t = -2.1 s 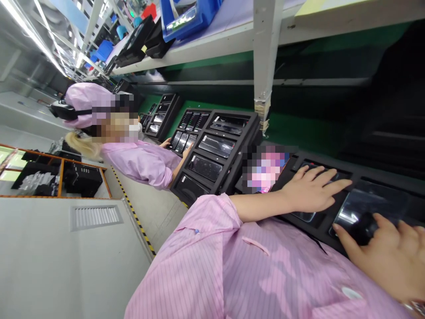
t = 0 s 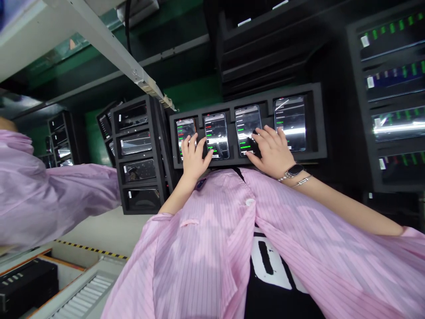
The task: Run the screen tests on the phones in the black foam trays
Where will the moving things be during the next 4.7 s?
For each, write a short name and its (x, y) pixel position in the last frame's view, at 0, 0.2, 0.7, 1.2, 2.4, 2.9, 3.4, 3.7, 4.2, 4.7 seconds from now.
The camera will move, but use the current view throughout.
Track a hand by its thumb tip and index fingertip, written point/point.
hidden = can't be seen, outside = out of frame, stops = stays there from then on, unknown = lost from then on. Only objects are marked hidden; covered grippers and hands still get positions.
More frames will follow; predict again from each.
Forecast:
left hand: (212, 150)/(205, 139) (213, 150)/(206, 140) (215, 151)/(206, 138) (211, 150)/(202, 137) (214, 162)/(210, 152) (215, 138)/(210, 126) (217, 155)/(209, 141) (222, 162)/(213, 143) (223, 166)/(217, 151) (223, 167)/(217, 152)
right hand: (247, 152)/(250, 135) (246, 153)/(248, 136) (242, 154)/(246, 136) (246, 152)/(252, 135) (260, 158)/(260, 147) (254, 130)/(260, 119) (244, 156)/(246, 139) (241, 160)/(243, 142) (239, 165)/(242, 150) (239, 164)/(242, 151)

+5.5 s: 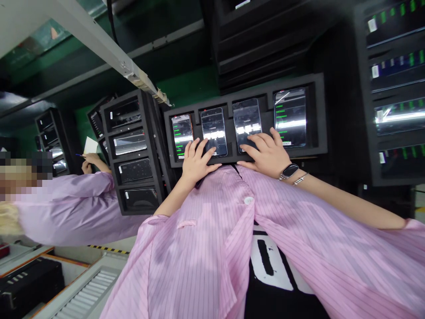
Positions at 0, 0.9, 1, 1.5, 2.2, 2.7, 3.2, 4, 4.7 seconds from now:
left hand: (221, 164)/(214, 149) (229, 152)/(220, 133) (229, 152)/(218, 131) (195, 153)/(180, 139) (190, 154)/(177, 143) (197, 163)/(189, 152) stops
right hand: (237, 162)/(241, 147) (234, 162)/(237, 141) (232, 161)/(234, 138) (269, 150)/(277, 130) (273, 150)/(285, 128) (264, 156)/(275, 137) (264, 156)/(275, 139) (265, 155)/(277, 135) (265, 154)/(277, 134)

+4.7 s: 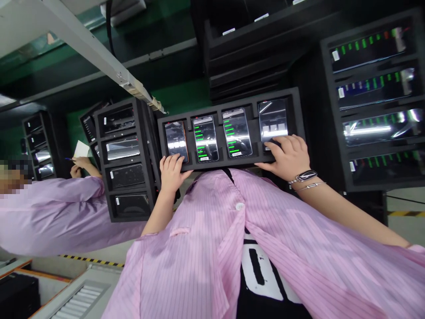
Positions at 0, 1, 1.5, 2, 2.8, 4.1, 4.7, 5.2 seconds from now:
left hand: (193, 169)/(184, 158) (187, 154)/(174, 142) (184, 158)/(172, 146) (186, 162)/(172, 151) (208, 161)/(199, 146) (220, 157)/(210, 139) (222, 159)/(212, 143) (225, 162)/(216, 148)
right hand: (255, 162)/(265, 144) (267, 152)/(278, 133) (263, 155)/(274, 136) (264, 159)/(278, 137) (237, 163)/(242, 140) (230, 152)/(235, 135) (232, 155)/(235, 140) (236, 160)/(231, 140)

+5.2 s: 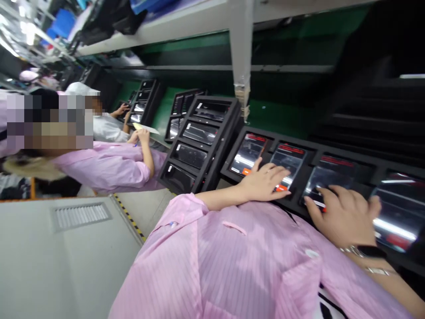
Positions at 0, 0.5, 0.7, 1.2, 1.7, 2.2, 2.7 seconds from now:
left hand: (291, 193)/(288, 174) (289, 192)/(289, 172) (260, 178)/(256, 161) (244, 179)/(237, 161) (264, 188)/(264, 170) (266, 190)/(265, 168) (269, 185)/(267, 167)
right hand: (308, 199)/(318, 177) (306, 199)/(320, 172) (311, 200)/(328, 182) (295, 204)/(310, 189) (339, 222)/(371, 212) (315, 210)/(335, 195) (298, 205)/(310, 188)

